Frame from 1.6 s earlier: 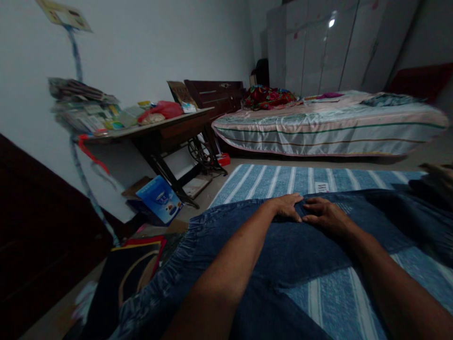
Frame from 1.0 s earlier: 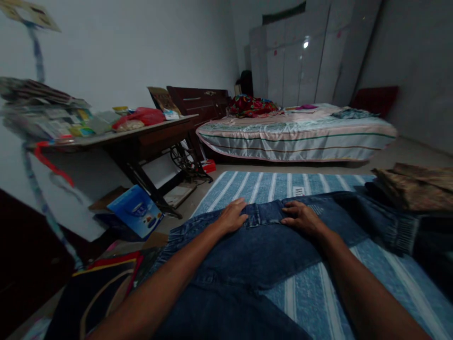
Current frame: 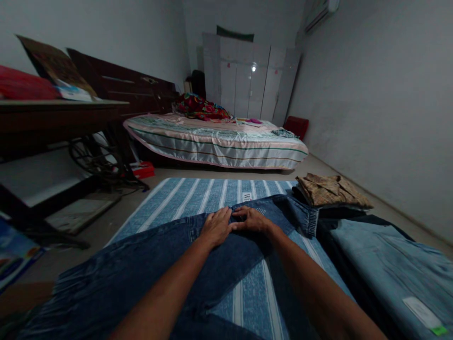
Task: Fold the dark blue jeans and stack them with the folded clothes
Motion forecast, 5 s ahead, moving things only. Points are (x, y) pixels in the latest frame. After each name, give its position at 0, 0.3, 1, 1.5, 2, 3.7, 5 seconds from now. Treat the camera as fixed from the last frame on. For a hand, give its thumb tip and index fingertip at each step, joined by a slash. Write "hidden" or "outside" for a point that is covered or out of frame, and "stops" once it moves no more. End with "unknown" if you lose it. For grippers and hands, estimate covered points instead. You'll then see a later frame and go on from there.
dark blue jeans: (198, 264) (198, 264) (198, 264) (201, 259) (200, 258) (189, 289) (189, 289)
left hand: (234, 224)/(233, 211) (236, 224)/(232, 211) (237, 223)/(231, 210) (237, 224)/(233, 211) (237, 224)/(231, 211) (239, 231)/(233, 215) (219, 226)/(219, 214)
right hand: (232, 226)/(230, 216) (231, 212)/(231, 208) (263, 218)/(263, 213) (290, 205)/(287, 207) (278, 172)/(274, 172) unknown

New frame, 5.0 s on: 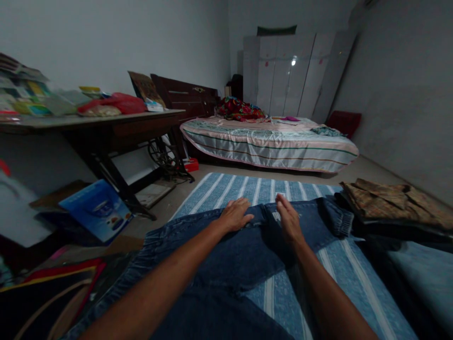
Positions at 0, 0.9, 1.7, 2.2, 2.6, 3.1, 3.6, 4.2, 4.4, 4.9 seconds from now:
dark blue jeans: (234, 257) (234, 257) (234, 257) (224, 265) (227, 262) (239, 247) stops
left hand: (253, 217)/(253, 206) (225, 225)/(219, 212) (191, 222)/(189, 223) (189, 225)/(189, 220) (187, 222)/(184, 223) (253, 217)/(257, 211) (258, 217)/(258, 210) (266, 216)/(263, 206) (264, 216)/(267, 207) (265, 211)/(267, 209)
right hand: (277, 203)/(276, 194) (245, 224)/(257, 209) unknown

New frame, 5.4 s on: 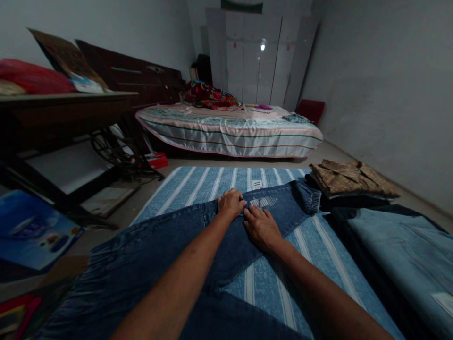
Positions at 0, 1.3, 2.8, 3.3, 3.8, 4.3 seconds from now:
left hand: (244, 202)/(242, 201) (237, 216)/(237, 215) (236, 214)/(235, 215) (237, 214)/(237, 216) (233, 215)/(235, 219) (229, 217)/(228, 222)
right hand: (245, 222)/(243, 211) (245, 216)/(241, 216) stops

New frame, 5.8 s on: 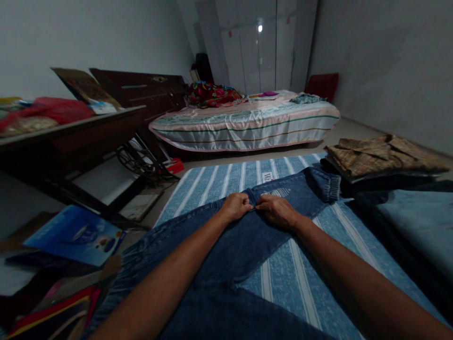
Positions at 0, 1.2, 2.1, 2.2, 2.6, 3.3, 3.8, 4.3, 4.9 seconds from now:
left hand: (252, 207)/(248, 209) (242, 213)/(243, 214) (243, 224)/(245, 213) (242, 224)/(245, 213) (243, 223)/(246, 215) (243, 213)/(241, 213) (239, 216)/(241, 213) (246, 211)/(241, 213) (246, 212)/(240, 208)
right hand: (263, 209)/(255, 212) (262, 209)/(254, 211) (262, 210)/(255, 211) (259, 211)/(256, 212) (249, 210)/(255, 206) (254, 211)/(256, 204) (256, 208)/(257, 207) (253, 210)/(258, 207) (255, 209)/(265, 204)

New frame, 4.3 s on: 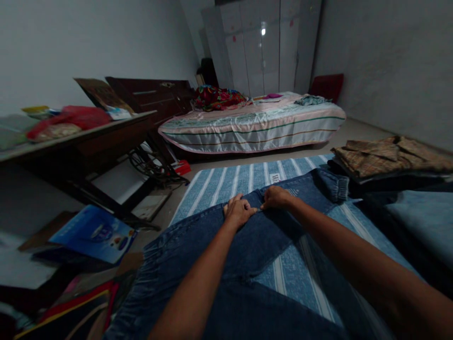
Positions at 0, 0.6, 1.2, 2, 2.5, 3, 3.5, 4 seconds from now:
left hand: (255, 210)/(250, 212) (255, 210)/(249, 206) (256, 211)/(256, 196) (257, 213)/(263, 196) (262, 199)/(265, 192) (266, 201)/(264, 191) (255, 193)/(254, 185) (260, 202)/(263, 195)
right hand: (262, 208)/(267, 205) (263, 208)/(273, 203) (266, 205)/(274, 205) (268, 208)/(264, 202) (268, 208)/(263, 202) (273, 213)/(269, 206) (274, 212)/(270, 203) (272, 216)/(265, 205)

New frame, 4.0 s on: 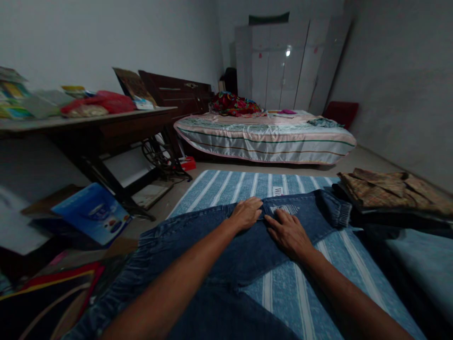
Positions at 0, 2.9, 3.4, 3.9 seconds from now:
dark blue jeans: (231, 253) outside outside outside
left hand: (260, 212)/(264, 206) outside unknown

